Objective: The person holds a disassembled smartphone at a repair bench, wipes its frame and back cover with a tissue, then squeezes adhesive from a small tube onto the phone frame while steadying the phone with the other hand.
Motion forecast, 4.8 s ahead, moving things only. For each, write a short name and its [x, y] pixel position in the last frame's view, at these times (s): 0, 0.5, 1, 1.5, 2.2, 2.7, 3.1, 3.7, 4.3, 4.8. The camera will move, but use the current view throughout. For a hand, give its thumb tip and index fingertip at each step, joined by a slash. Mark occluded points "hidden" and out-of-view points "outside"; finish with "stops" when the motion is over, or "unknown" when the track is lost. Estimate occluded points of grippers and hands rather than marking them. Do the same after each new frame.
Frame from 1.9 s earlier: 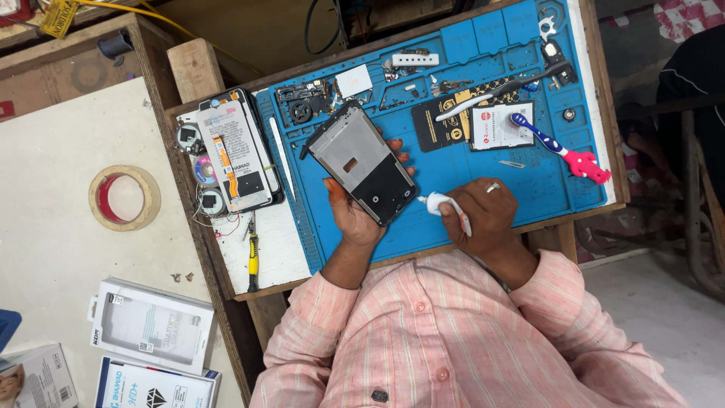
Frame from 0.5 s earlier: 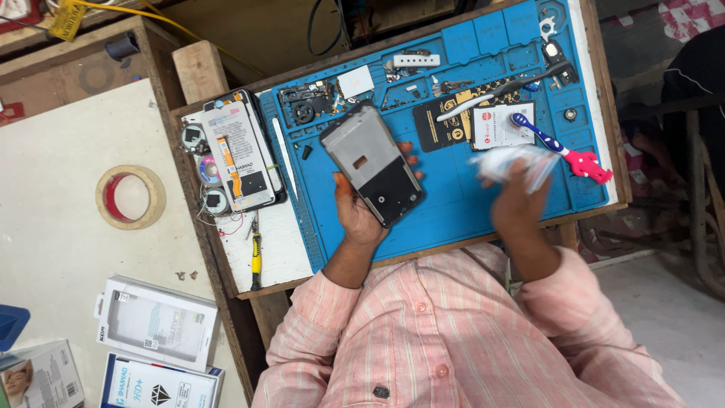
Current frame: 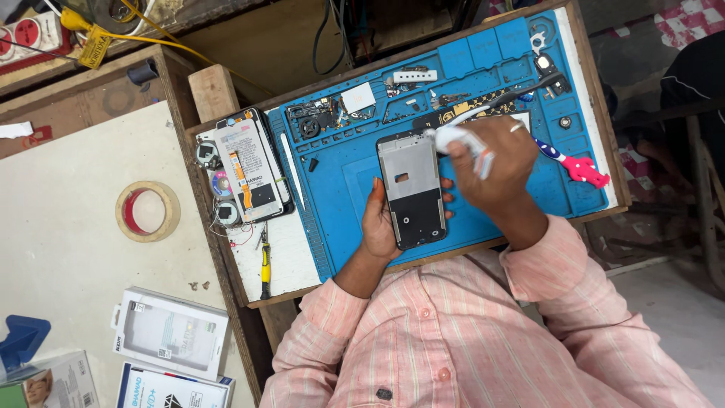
black and silver smartphone frame: [411, 189] [423, 192] [423, 192] [423, 193] [422, 192] [420, 190] [421, 191] [422, 189] [391, 241] [398, 241]
white adhesive tube: [462, 144] [435, 141] [433, 142] [432, 142] [431, 141] [432, 140] [427, 143] [448, 131] [463, 179] [427, 182]
right hand: [452, 142]/[459, 133] [418, 145]/[427, 128] [416, 147]/[427, 133] [416, 145]/[428, 129] [414, 147]/[428, 130] [418, 143]/[432, 127] [412, 145]/[427, 130] [434, 129]/[449, 123] [453, 178]/[454, 173] [418, 187]/[424, 178]

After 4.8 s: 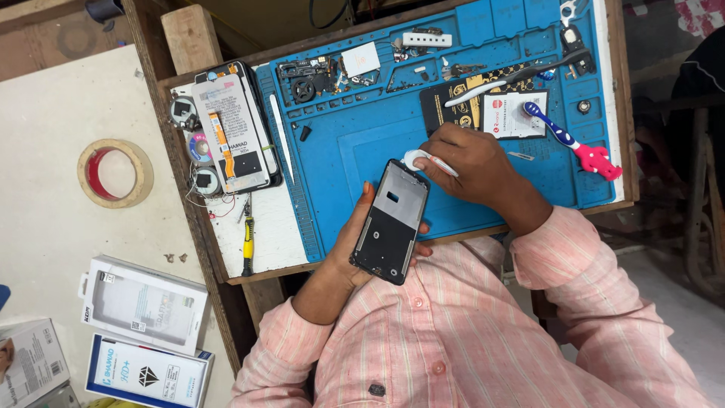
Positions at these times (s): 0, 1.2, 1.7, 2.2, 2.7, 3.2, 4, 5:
black and silver smartphone frame: [391, 221] [393, 221] [393, 221] [393, 222] [393, 221] [392, 222] [393, 222] [393, 202]
white adhesive tube: [427, 161] [425, 163] [427, 164] [430, 167] [436, 171] [440, 173] [451, 180] [530, 147]
left hand: [360, 185]/[419, 199] [364, 187]/[422, 201] [364, 185]/[420, 201] [363, 186]/[421, 201] [363, 186]/[420, 201] [363, 186]/[420, 202] [364, 187]/[421, 201] [356, 180]/[415, 176]
right hand: [417, 165]/[424, 156] [416, 169]/[422, 155] [421, 171]/[425, 158] [422, 172]/[428, 162] [432, 177]/[435, 164] [437, 179]/[441, 170] [451, 189]/[450, 173] [535, 140]/[507, 142]

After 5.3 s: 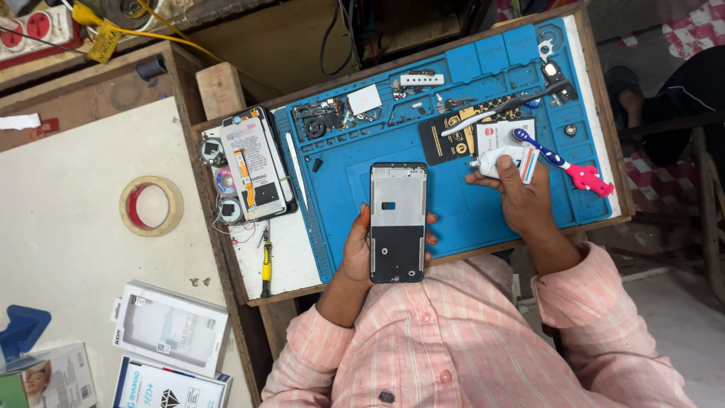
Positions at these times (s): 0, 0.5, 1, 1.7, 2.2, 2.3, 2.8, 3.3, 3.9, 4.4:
black and silver smartphone frame: [398, 222] [401, 210] [404, 211] [405, 212] stops
white adhesive tube: [506, 163] [458, 162] [449, 153] [447, 155] [445, 160] [445, 160] [447, 157] [448, 158] [444, 163] [442, 171]
left hand: [362, 202]/[420, 197] [374, 201]/[401, 174] [381, 204]/[399, 172] [387, 207]/[401, 172] [396, 208]/[397, 170] [397, 208]/[396, 170] [397, 209]/[394, 171] stops
right hand: [506, 158]/[487, 155] [450, 160]/[456, 154] [438, 153]/[445, 143] [437, 155]/[443, 144] [435, 162]/[443, 156] [435, 161]/[443, 156] [437, 158]/[446, 148] [438, 159]/[444, 150] [434, 164]/[443, 161] [435, 175]/[445, 169]

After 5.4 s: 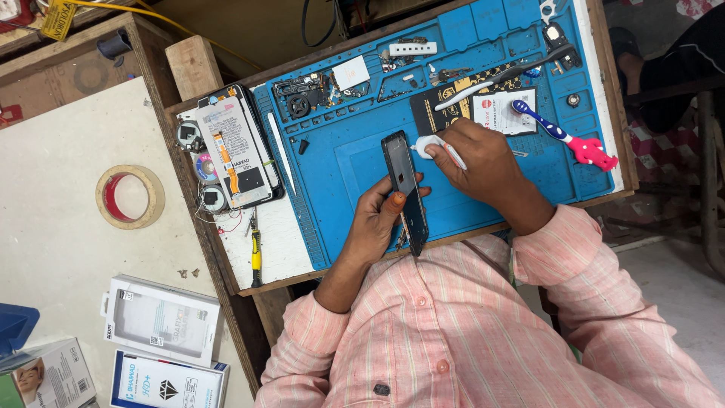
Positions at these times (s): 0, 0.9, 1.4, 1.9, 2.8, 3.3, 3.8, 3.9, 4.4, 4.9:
white adhesive tube: [438, 147] [439, 155] [438, 160] [440, 167] [441, 188] [442, 201] [451, 197] [448, 196] [444, 198] [443, 204]
left hand: [399, 195]/[417, 176] [398, 198]/[412, 171] [397, 194]/[413, 170] [397, 194]/[413, 170] [397, 194]/[413, 170] [391, 194]/[408, 169] [383, 195]/[402, 167] stops
right hand: [428, 150]/[439, 145] [431, 157]/[441, 155] [430, 162]/[440, 160] [430, 169]/[441, 165] [437, 193]/[443, 186] [438, 207]/[443, 199] [441, 198]/[446, 190] [435, 195]/[442, 188] [433, 197]/[442, 190] [435, 203]/[441, 199]

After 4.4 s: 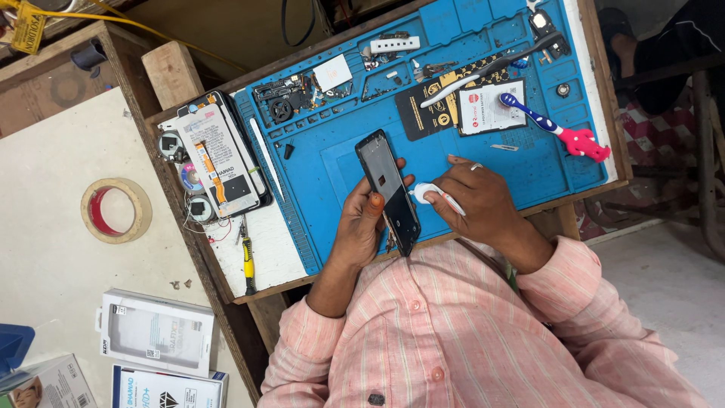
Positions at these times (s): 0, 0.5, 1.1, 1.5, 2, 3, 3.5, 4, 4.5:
white adhesive tube: [436, 195] [436, 201] [437, 214] [436, 220] [442, 216] [446, 218] [443, 222] [444, 225] [465, 205]
right hand: [425, 195]/[433, 187] [427, 201]/[433, 196] [428, 217]/[436, 210] [432, 225]/[441, 215] [431, 217]/[442, 211] [434, 218]/[444, 212] [434, 223]/[446, 218] [435, 225]/[445, 220] [450, 203]/[453, 203]

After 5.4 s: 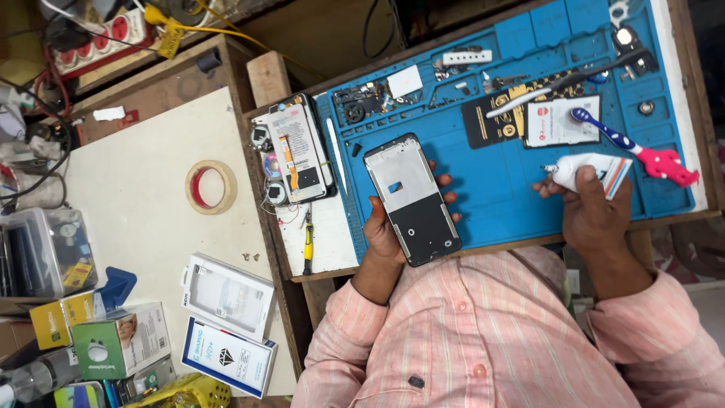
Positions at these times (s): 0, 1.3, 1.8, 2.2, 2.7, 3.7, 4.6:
black and silver smartphone frame: [412, 199] [419, 190] [390, 172] [404, 175] [407, 176] [400, 171] [407, 185]
white adhesive tube: [589, 172] [609, 165] [590, 169] [591, 163] [600, 157] [601, 154] [454, 168]
left hand: [369, 201]/[429, 162] [369, 179]/[439, 160] [351, 190]/[393, 135] [362, 186]/[408, 132] [364, 163]/[430, 136] [355, 164]/[426, 138] [370, 167]/[427, 159]
right hand: [589, 170]/[562, 179] [607, 159]/[585, 168] [592, 163]/[565, 168] [592, 157]/[568, 160] [598, 154]/[573, 153] [597, 159]/[597, 147] [445, 156]/[434, 136]

